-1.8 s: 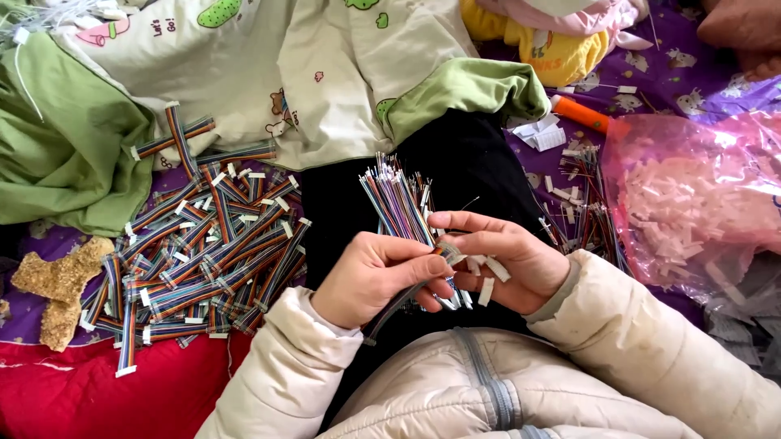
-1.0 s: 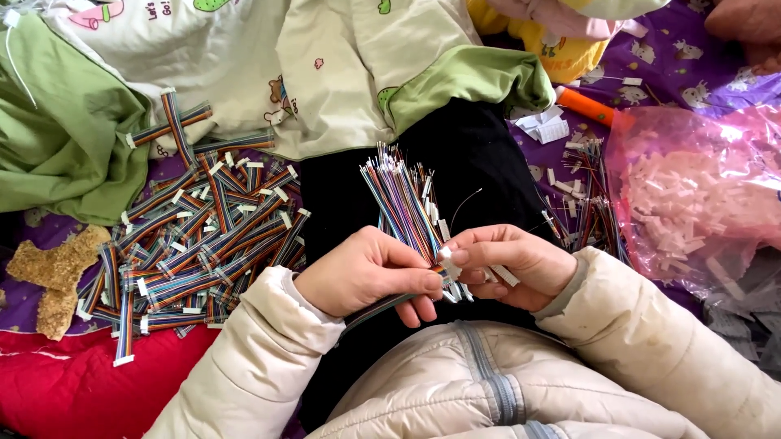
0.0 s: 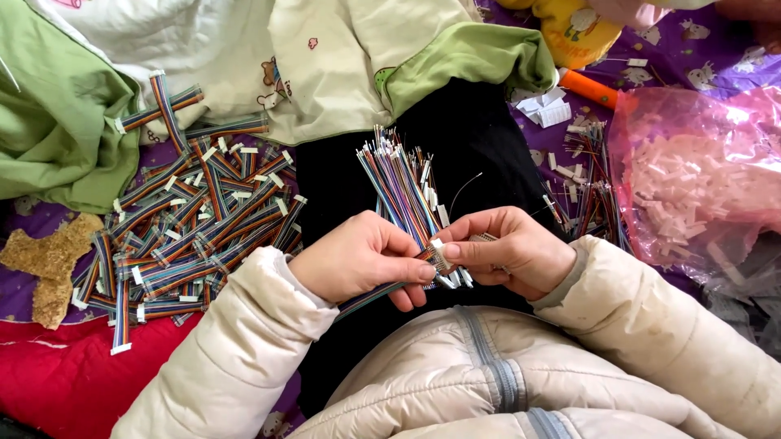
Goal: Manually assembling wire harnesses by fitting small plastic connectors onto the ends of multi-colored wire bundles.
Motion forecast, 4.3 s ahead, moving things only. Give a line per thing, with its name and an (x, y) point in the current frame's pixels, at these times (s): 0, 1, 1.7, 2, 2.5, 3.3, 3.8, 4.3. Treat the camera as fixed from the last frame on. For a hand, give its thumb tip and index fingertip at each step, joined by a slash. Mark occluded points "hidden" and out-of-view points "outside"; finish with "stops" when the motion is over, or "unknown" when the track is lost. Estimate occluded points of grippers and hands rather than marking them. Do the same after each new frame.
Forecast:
rainbow ribbon cable: (388, 287) (416, 257) (415, 252) (418, 249) (413, 261) (257, 206) stops
rainbow ribbon cable: hidden hidden hidden hidden hidden (428, 202) (429, 161) (402, 192)
left hand: (427, 276)/(424, 286) (411, 263)/(417, 285) (419, 267)/(412, 271) (423, 264)/(418, 266) (409, 250)/(415, 262) (428, 240)/(438, 241) (467, 239)/(474, 231) (423, 189)/(440, 190)
right hand: (454, 257)/(446, 249) (443, 254)/(443, 244) (445, 246)/(444, 238) (445, 242)/(443, 236) (441, 249)/(438, 240) (468, 239)/(468, 252) (456, 242)/(462, 275) (449, 258)/(455, 281)

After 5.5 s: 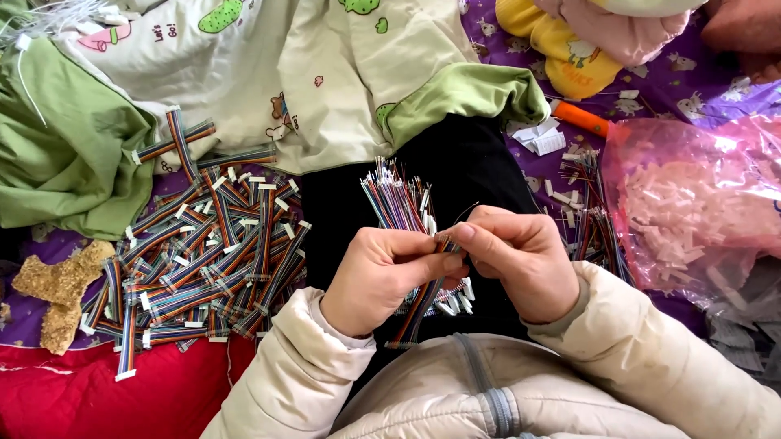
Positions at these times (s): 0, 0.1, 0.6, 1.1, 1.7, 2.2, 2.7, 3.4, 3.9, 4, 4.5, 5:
rainbow ribbon cable: (423, 293) (423, 293) (428, 297) (429, 297) (430, 294) (403, 282) (413, 295) (390, 308) stops
handful of white plastic connectors: hidden hidden (492, 263) (499, 265) (485, 260) (476, 256) (481, 282) (499, 292) (500, 293) (500, 293) (497, 294) (494, 290)
left hand: (456, 264)/(459, 259) (456, 264)/(458, 259) (464, 266)/(462, 271) (465, 271)/(464, 273) (466, 260)/(468, 268) (429, 259)/(433, 277) (436, 281)/(440, 293) (429, 297)/(428, 308) (425, 303)/(427, 314) (424, 303)/(428, 314) (423, 298)/(427, 311) (422, 295)/(424, 304)
right hand: (456, 229)/(444, 243) (458, 229)/(448, 246) (463, 227)/(467, 256) (465, 231)/(467, 253) (451, 227)/(448, 239) (465, 250)/(437, 221) (452, 263)/(437, 247) (457, 282)/(443, 267) (460, 285)/(446, 273) (461, 285)/(448, 274) (460, 283)/(446, 271) (457, 279)/(445, 270)

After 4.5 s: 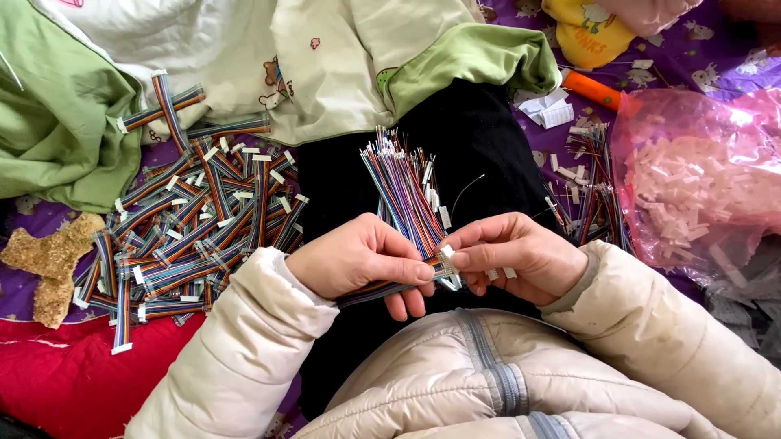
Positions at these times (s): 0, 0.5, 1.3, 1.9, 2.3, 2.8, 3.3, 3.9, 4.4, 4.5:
rainbow ribbon cable: (388, 288) (386, 285) (389, 283) (401, 275) (405, 268) (415, 249) (356, 246) (252, 242) stops
rainbow ribbon cable: hidden hidden hidden hidden hidden hidden hidden (428, 196) (417, 184) (411, 189)
handful of white plastic connectors: (499, 273) (495, 269) (483, 244) (485, 243) (482, 249) (480, 241) (489, 250) (501, 264) hidden hidden
left hand: (423, 276)/(427, 290) (422, 274)/(424, 282) (421, 276)/(423, 285) (419, 269)/(427, 284) (418, 266)/(421, 290) (425, 257)/(418, 266) (314, 228)/(317, 210) (449, 224)/(455, 240) (449, 212)/(460, 213) (418, 182)/(438, 187)
right hand: (461, 262)/(447, 250) (457, 257)/(445, 248) (454, 262)/(451, 253) (444, 259)/(445, 249) (440, 264)/(440, 253) (444, 250)/(445, 243) (455, 246)/(462, 243) (482, 223)/(461, 257) (445, 259)/(454, 288) (444, 265)/(453, 291)

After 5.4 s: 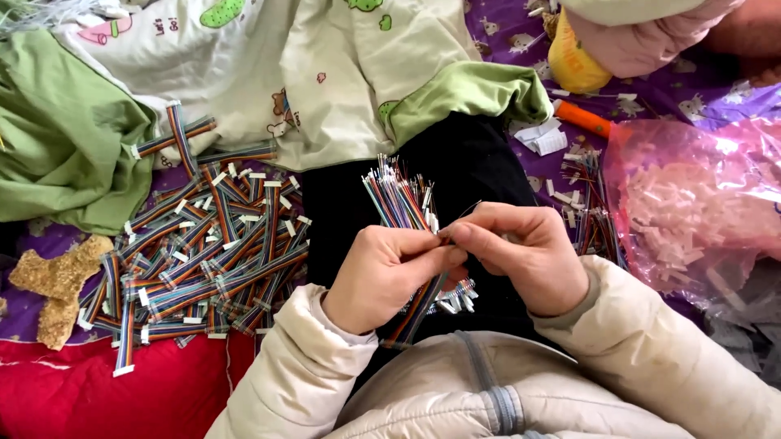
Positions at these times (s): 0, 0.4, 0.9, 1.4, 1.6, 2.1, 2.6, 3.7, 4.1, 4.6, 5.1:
rainbow ribbon cable: (423, 294) (419, 298) (426, 297) (430, 299) (428, 290) (389, 265) (408, 302) (400, 308) stops
handful of white plastic connectors: hidden (505, 246) (500, 238) (493, 247) (490, 250) (476, 253) (474, 279) (500, 289) (506, 292) stops
left hand: (456, 257)/(459, 263) (458, 260)/(462, 259) (463, 259)/(466, 265) (465, 266)/(467, 265) (459, 253)/(462, 259) (422, 223)/(431, 237) (444, 282)/(444, 298) (437, 293)/(435, 305) stops
right hand: (454, 232)/(445, 238) (451, 247)/(447, 244) (465, 244)/(460, 243) (449, 237)/(433, 244) (486, 209)/(450, 210) (478, 253)/(449, 220) (448, 274)/(437, 252) (466, 276)/(445, 267) (465, 281)/(450, 268) (460, 284)/(449, 272) (459, 284)/(450, 274)

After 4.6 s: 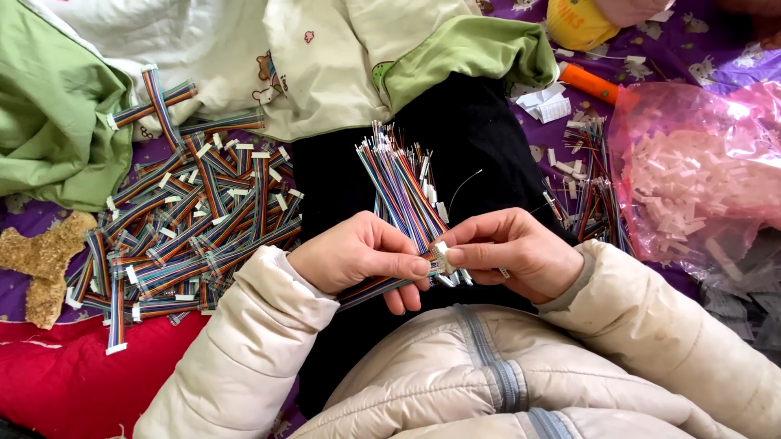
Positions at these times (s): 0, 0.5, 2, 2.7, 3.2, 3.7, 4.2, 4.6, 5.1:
rainbow ribbon cable: (387, 283) (388, 285) (410, 261) (416, 247) (298, 210) (257, 224) stops
rainbow ribbon cable: hidden hidden hidden hidden hidden (434, 216) (435, 176) (409, 202) (400, 209)
left hand: (423, 273)/(421, 286) (427, 274)/(423, 285) (420, 261)/(426, 283) (421, 256)/(414, 265) (320, 226)/(317, 207) (441, 242)/(459, 230) (458, 245)/(474, 228) (414, 194)/(433, 198) (362, 149)/(388, 151)
right hand: (456, 261)/(444, 250) (455, 262)/(445, 251) (446, 256)/(445, 245) (445, 243)/(445, 235) (462, 233)/(462, 236) (465, 259)/(468, 268) (444, 256)/(463, 296) (444, 271)/(448, 290) (439, 280)/(420, 290)

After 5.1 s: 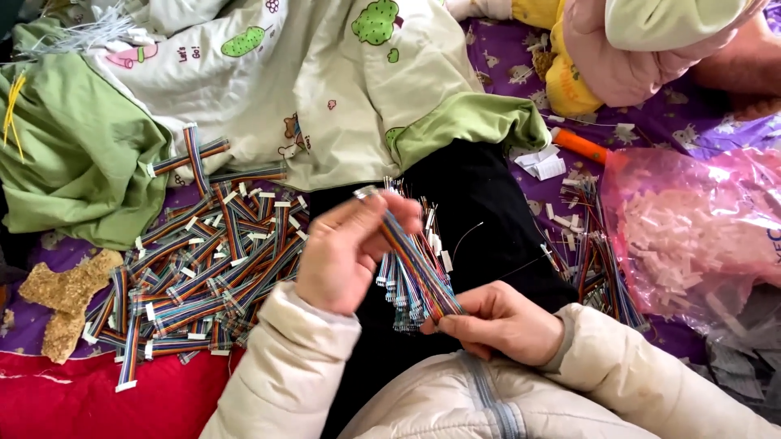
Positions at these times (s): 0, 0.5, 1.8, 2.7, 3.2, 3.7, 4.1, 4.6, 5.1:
rainbow ribbon cable: (412, 257) (424, 309) (431, 314) (403, 301) (425, 315) (417, 319) (406, 326) (403, 323) (398, 322)
handful of white plastic connectors: hidden hidden hidden (474, 278) (484, 292) (498, 312) (504, 308) (504, 311) hidden
left hand: (382, 204)/(404, 206) (461, 272)/(465, 283) (464, 281)/(471, 276) (431, 277)/(437, 288) (449, 303)/(455, 309) (449, 304)/(454, 312) (442, 313)/(443, 322) (438, 309)/(437, 320) (433, 310)/(432, 320)
right hand: (447, 324)/(428, 333) (466, 251)/(457, 257) (454, 253)/(458, 274) (468, 263)/(440, 243) (465, 272)/(439, 258) (459, 303)/(445, 285) (469, 297)/(455, 285) (464, 296)/(448, 282) (460, 306)/(452, 292)

